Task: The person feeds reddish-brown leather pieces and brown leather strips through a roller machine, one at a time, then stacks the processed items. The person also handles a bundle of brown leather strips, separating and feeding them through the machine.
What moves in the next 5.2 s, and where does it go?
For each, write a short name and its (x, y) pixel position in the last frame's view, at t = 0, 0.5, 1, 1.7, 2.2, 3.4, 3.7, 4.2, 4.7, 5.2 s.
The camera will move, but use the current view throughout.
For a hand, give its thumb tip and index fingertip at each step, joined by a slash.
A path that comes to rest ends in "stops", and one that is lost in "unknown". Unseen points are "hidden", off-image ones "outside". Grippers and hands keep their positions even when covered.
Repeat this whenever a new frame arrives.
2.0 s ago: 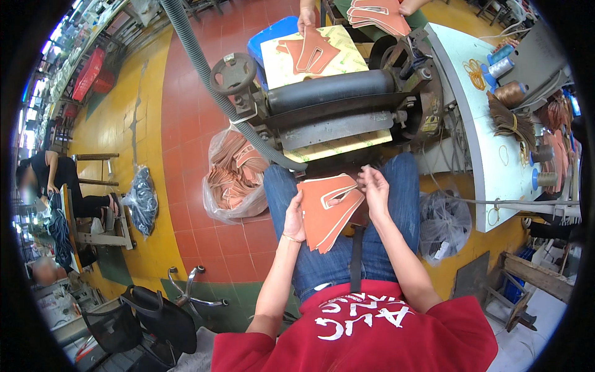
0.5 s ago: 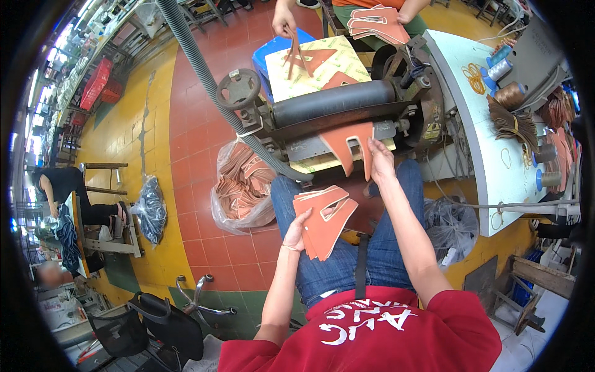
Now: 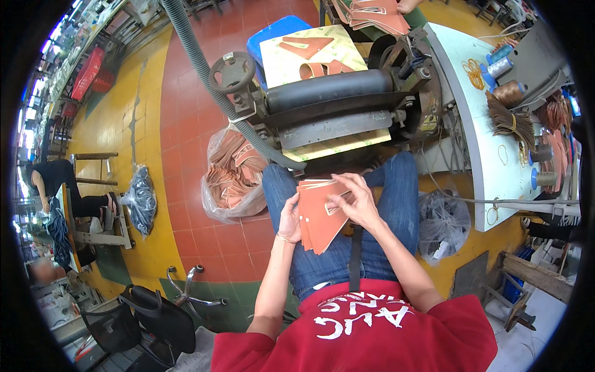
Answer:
small stack of reddish-brown leather pieces: (321, 214) (327, 218) (328, 221) (333, 221) (324, 208) (309, 206) (325, 206) (326, 207) (316, 209) (322, 208)
reddish-brown slotted leather piece: hidden hidden hidden hidden (329, 247) (348, 132) (352, 113) hidden hidden hidden
reddish-brown slotted leather piece: hidden hidden hidden hidden hidden hidden hidden (338, 218) (334, 147) (347, 115)
left hand: (297, 195)/(318, 189) (311, 198)/(327, 195) (323, 199)/(337, 200) (330, 202)/(342, 212) (293, 195)/(317, 186) (293, 194)/(302, 186) (296, 193)/(317, 184) (313, 201)/(327, 192) (307, 197)/(317, 192) (298, 194)/(317, 189)
right hand: (335, 194)/(337, 178) (334, 212)/(344, 194) (334, 213)/(333, 192) (341, 205)/(343, 196) (349, 237)/(355, 233) (374, 128)/(370, 131) (371, 150)/(379, 144) (346, 208)/(354, 192) (358, 143)/(354, 144) (370, 137)/(378, 131)

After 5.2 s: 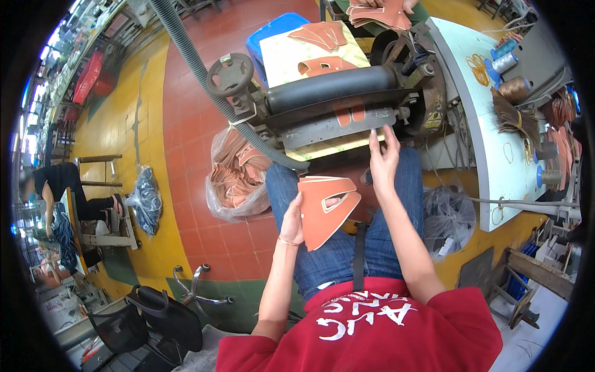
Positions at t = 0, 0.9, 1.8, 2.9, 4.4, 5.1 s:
small stack of reddish-brown leather pieces: (325, 208) (326, 216) (311, 203) hidden hidden hidden
reddish-brown slotted leather piece: hidden (332, 216) (346, 122) hidden hidden hidden
reddish-brown slotted leather piece: hidden hidden (311, 203) (350, 132) hidden hidden
left hand: (301, 195)/(321, 188) (321, 197)/(332, 195) (294, 193)/(306, 188) (309, 198)/(310, 190) (266, 190)/(266, 186) (276, 200)/(270, 195)
right hand: (374, 135)/(382, 129) (347, 215)/(343, 208) (370, 128)/(378, 122) (383, 133)/(371, 130) (375, 214)/(385, 216) (378, 218)/(381, 223)

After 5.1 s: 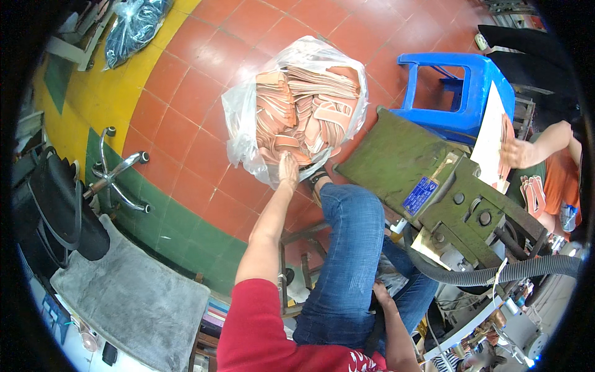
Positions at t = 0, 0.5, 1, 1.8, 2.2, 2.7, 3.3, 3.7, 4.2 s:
thick stack of reddish-brown leather pieces: (275, 107) (275, 107) (275, 107) (263, 95) (256, 81) (237, 118) (363, 319) (414, 365) (400, 366)
left hand: (292, 166)/(289, 153) (281, 155)/(281, 148) (265, 164)/(270, 146) (285, 112)/(248, 99) (290, 98)/(260, 83) (291, 97)/(258, 78) (378, 313)/(385, 257) (405, 353)/(408, 331) (395, 367)/(397, 354)
right hand: (368, 279)/(364, 280) (367, 281)/(363, 281) (364, 280)/(361, 278) (363, 284)/(361, 280) (351, 280)/(352, 277) (356, 269)/(355, 264) (396, 362)/(428, 324) outside/(423, 348) (380, 366)/(390, 352)

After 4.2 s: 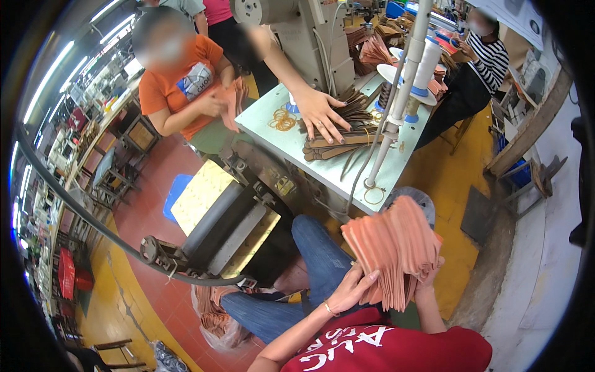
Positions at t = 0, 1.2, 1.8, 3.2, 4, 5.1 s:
thick stack of reddish-brown leather pieces: (392, 251) (436, 221) (438, 176) (406, 138) (393, 138) (393, 138)
bundle of tan-brown leather strips: (339, 147) (347, 156) (298, 174) (280, 272) (294, 252) (259, 284)
bundle of brown leather strips: (342, 136) (344, 146) (302, 160) (282, 264) (269, 261) (325, 150)
left hand: (372, 272)/(373, 258) (360, 169)/(348, 140) (304, 183)/(296, 159) (279, 284)/(293, 262) (297, 282)/(264, 260) (250, 290)/(273, 260)
right hand: (429, 256)/(414, 240) (450, 236)/(458, 227) (469, 194)/(469, 180) (444, 121)/(434, 122) (287, 255)/(284, 242) (342, 151)/(323, 130)

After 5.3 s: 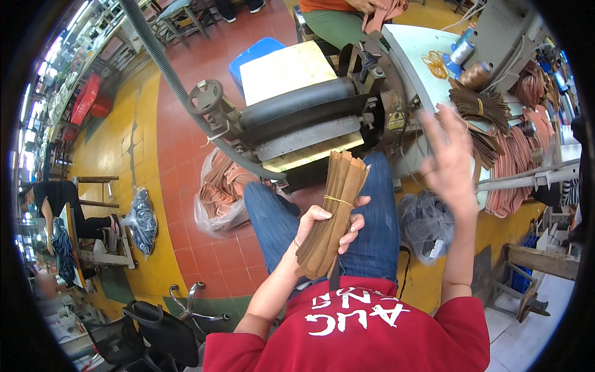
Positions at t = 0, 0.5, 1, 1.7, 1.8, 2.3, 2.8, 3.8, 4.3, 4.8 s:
bundle of tan-brown leather strips: (335, 212) (351, 196) (338, 212) (328, 205) (331, 206) (272, 186) (303, 214) (303, 209) (302, 202) (290, 210)
left hand: (322, 210)/(366, 199) (303, 212)/(350, 248) (342, 211)/(357, 205) (335, 192)/(340, 197) (337, 193)/(342, 197) (261, 174)/(271, 167) (308, 215)/(315, 207) (305, 211)/(323, 199) (304, 198)/(320, 188) (299, 208)/(301, 201)
right hand: (437, 156)/(428, 120) (364, 236)/(339, 220) (345, 243)/(334, 224) (344, 224)/(339, 209) (345, 224)/(340, 211) (345, 244)/(351, 243) (465, 118)/(467, 120) (476, 122)/(485, 117) (316, 224)/(326, 209) (313, 219)/(317, 211)

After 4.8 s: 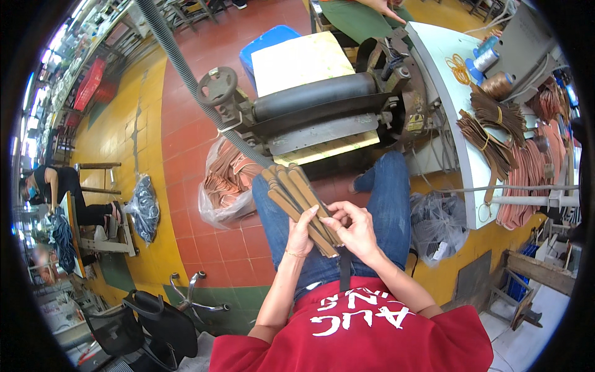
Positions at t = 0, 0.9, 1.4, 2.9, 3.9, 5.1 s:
bundle of tan-brown leather strips: (302, 208) (307, 198) (324, 237) (325, 252) (333, 219) (320, 204)
left hand: (312, 207)/(314, 199) (321, 194)/(322, 185) (338, 239)/(338, 220) (252, 220)/(329, 201) (345, 229)/(351, 213) (333, 207)/(333, 190)
right hand: (326, 220)/(331, 211) (333, 212)/(340, 196) (354, 239)/(320, 197) (366, 252)/(339, 227) (336, 200)/(341, 187) (342, 203)/(347, 191)

